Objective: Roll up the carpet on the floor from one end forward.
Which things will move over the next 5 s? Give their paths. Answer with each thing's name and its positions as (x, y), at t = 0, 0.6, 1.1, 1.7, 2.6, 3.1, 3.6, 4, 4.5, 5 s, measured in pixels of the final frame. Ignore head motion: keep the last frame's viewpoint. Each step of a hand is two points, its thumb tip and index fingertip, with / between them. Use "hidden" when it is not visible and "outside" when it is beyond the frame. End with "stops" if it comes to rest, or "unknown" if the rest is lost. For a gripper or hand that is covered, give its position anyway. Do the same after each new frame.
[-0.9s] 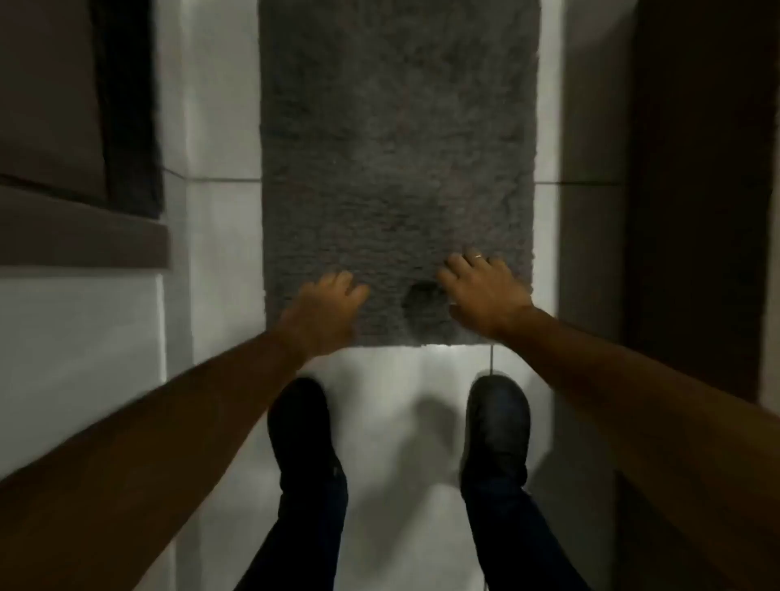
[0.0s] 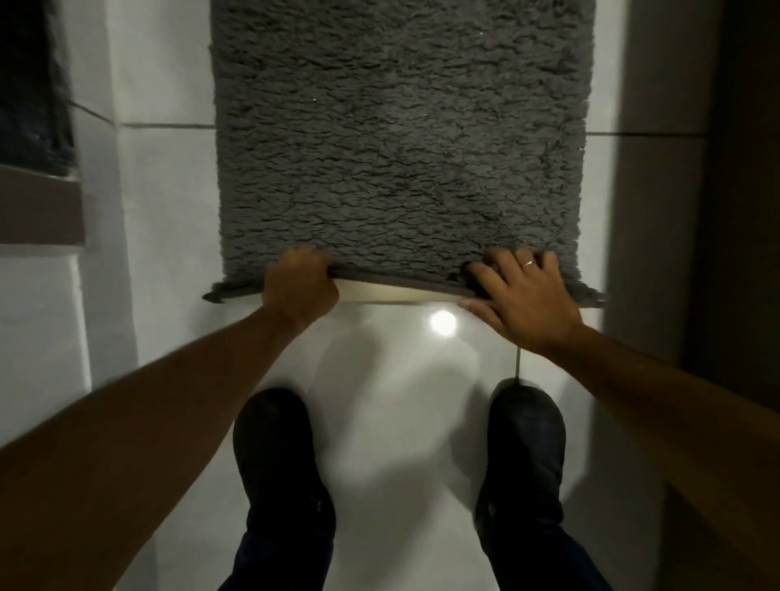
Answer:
gray shaggy carpet with cream backing: (402, 140) (404, 126) (404, 110) (405, 99) (402, 102) (404, 116) (402, 146) (402, 123) (399, 236) (397, 210)
left hand: (318, 280)/(323, 273) (335, 298)/(338, 255) (332, 261)/(351, 229) (332, 245)/(355, 207) (373, 276)/(361, 181) (333, 298)/(335, 253) (338, 299)/(348, 238) (355, 259)/(352, 171) (349, 342)/(354, 285) (367, 300)/(347, 199)
right hand: (472, 296)/(484, 270) (467, 296)/(467, 258) (471, 236)/(471, 219) (472, 250)/(470, 213) (457, 293)/(484, 210) (465, 294)/(474, 254) (445, 319)/(481, 232) (457, 271)/(479, 185) (452, 340)/(467, 279) (431, 262)/(475, 196)

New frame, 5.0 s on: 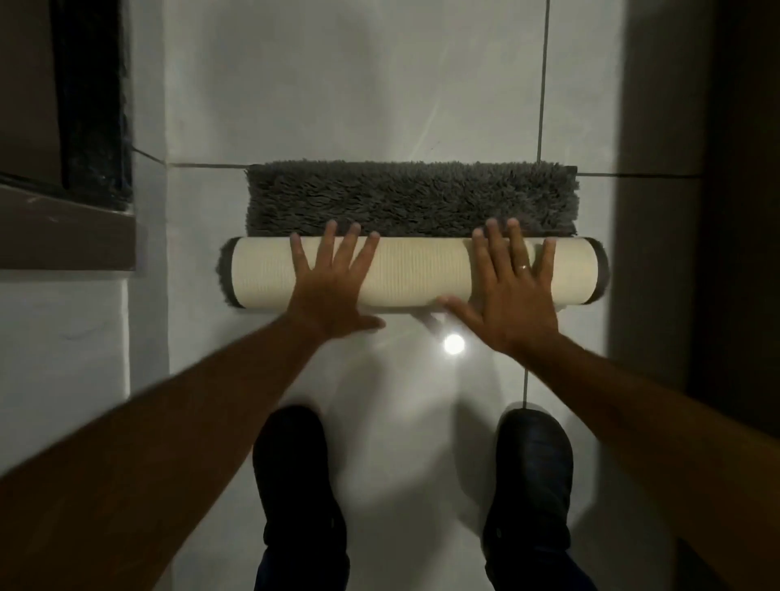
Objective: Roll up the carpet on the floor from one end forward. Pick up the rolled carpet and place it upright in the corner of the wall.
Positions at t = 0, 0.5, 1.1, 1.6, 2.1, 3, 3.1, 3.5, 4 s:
gray shaggy carpet with cream backing: (413, 244) (413, 280) (419, 292) (421, 307) outside hidden hidden hidden hidden
left hand: (383, 325)/(368, 233) (370, 328)/(371, 270) (372, 319)/(364, 260) (385, 331)/(351, 260) unknown
right hand: (444, 292)/(484, 233) (467, 325)/(474, 266) (405, 297)/(409, 222) (399, 334)/(400, 280) outside unknown

